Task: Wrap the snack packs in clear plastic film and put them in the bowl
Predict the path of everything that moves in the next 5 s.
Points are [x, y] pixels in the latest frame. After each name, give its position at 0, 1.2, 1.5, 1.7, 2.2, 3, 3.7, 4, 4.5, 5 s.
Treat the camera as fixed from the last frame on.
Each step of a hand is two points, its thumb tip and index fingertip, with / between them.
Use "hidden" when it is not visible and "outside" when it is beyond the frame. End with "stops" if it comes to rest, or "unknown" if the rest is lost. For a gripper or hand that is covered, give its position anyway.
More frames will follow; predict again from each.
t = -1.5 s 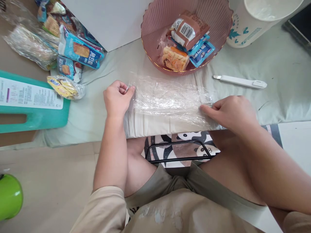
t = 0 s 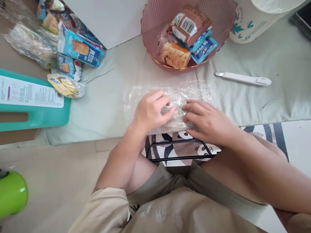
clear plastic film sheet: [176, 104] [178, 116] [176, 110] [175, 108] [173, 98] [173, 100] [173, 103] [174, 100] [169, 97] [168, 99]
left hand: [172, 107]/[168, 109] [164, 120]/[174, 118] [157, 109]/[166, 109] [150, 102]/[165, 107] [159, 102]/[157, 109] [167, 123]/[158, 98] [158, 115]/[160, 114] [171, 120]/[176, 110] [159, 114]/[164, 98] [158, 117]/[167, 115]
right hand: [187, 126]/[186, 123] [192, 118]/[193, 120] [189, 114]/[193, 121] [188, 105]/[192, 115] [188, 99]/[187, 95] [191, 99]/[189, 90] [186, 101]/[190, 87] [186, 106]/[179, 94] [181, 122]/[174, 110] [179, 123]/[177, 116]

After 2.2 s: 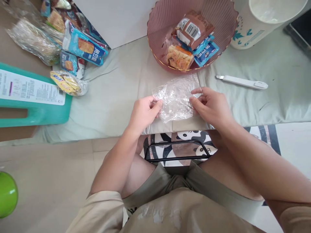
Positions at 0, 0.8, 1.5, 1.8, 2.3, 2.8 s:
left hand: [162, 101]/[160, 108] [169, 122]/[161, 97] [161, 114]/[163, 113] [174, 119]/[179, 109] [161, 114]/[167, 98] [160, 116]/[169, 114]
right hand: [191, 100]/[189, 96] [193, 99]/[192, 91] [189, 101]/[192, 88] [189, 105]/[182, 94] [183, 121]/[177, 109] [182, 122]/[180, 115]

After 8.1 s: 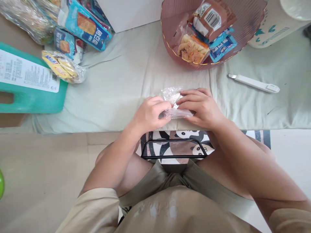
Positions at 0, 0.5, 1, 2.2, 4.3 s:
clear plastic film sheet: [173, 104] [174, 100] [175, 102] [170, 128] hidden
left hand: [168, 112]/[169, 112] [165, 105]/[167, 93] [165, 106]/[169, 100] [161, 94]/[161, 88] outside
right hand: [178, 111]/[178, 110] [181, 99]/[183, 84] [186, 97]/[179, 94] [175, 130]/[172, 133] outside

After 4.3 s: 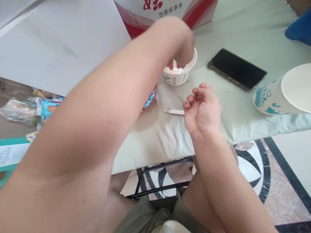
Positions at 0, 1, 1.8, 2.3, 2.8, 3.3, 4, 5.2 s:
clear plastic film wrapping: [62, 108] [62, 108] [94, 138] [134, 135] [134, 134] [134, 132] [141, 140] [137, 138]
white snack pack: hidden hidden [79, 149] [128, 139] [128, 137] [128, 136] [135, 143] [132, 141]
white utility knife: [176, 112] [176, 112] [176, 112] [176, 112] [184, 111] [143, 142] [140, 150] [143, 146]
left hand: [184, 53]/[185, 48] [54, 148]/[56, 156] [55, 138]/[70, 145] [128, 141]/[127, 131] unknown
right hand: [196, 92]/[202, 87] [80, 134]/[78, 131] [85, 152]/[68, 154] [141, 146]/[136, 144] [183, 116]/[185, 112] [146, 143]/[143, 142] [142, 149]/[142, 148] [148, 144]/[149, 144]

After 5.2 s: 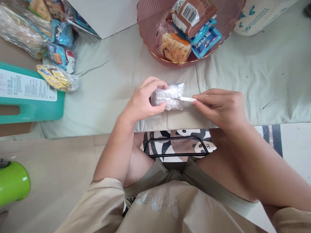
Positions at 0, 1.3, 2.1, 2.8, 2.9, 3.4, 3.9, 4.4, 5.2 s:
clear plastic film wrapping: [169, 96] [166, 94] [171, 95] [171, 93] [172, 92] [176, 91] [174, 90] [175, 97] [164, 111]
white snack pack: [168, 96] [167, 94] [172, 95] [173, 92] [171, 92] [169, 92] [170, 91] [170, 94] [168, 93]
white utility knife: [190, 100] [221, 82] stops
left hand: [162, 104]/[166, 91] [163, 101]/[160, 98] [165, 98]/[162, 84] [151, 94]/[153, 84] [149, 92]/[149, 83] [147, 81]/[141, 83] [135, 72]/[134, 77] [137, 90]/[136, 95] [144, 111]/[145, 107]
right hand: [193, 101]/[189, 102] [176, 107]/[174, 96] [179, 99]/[177, 92] [202, 89]/[195, 95] [209, 86]/[202, 91] [223, 76]/[213, 73] [218, 72]/[212, 76] [224, 78]/[217, 84] [189, 108]/[183, 106]

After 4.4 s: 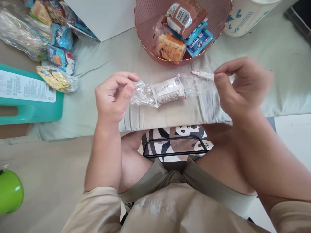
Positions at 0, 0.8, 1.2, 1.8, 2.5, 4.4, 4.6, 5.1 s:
clear plastic film wrapping: [173, 92] [162, 108] [164, 107] [152, 102] [153, 104] [156, 98] [157, 100] [150, 105]
white snack pack: [168, 90] [165, 91] [165, 91] [163, 95] [164, 99] outside outside outside
flat blue snack packet: hidden hidden hidden [159, 86] [163, 88] [162, 2] stops
left hand: [136, 85]/[135, 92] [143, 109]/[144, 105] [145, 96]/[145, 89] [126, 70]/[130, 86] [133, 90]/[132, 95] [119, 87]/[116, 92] [117, 86]/[115, 93] [107, 90]/[106, 100]
right hand: [217, 73]/[211, 79] [186, 104]/[180, 103] [185, 97]/[179, 89] [167, 105]/[163, 105] [166, 106]/[175, 87] outside outside [196, 109]/[198, 66]

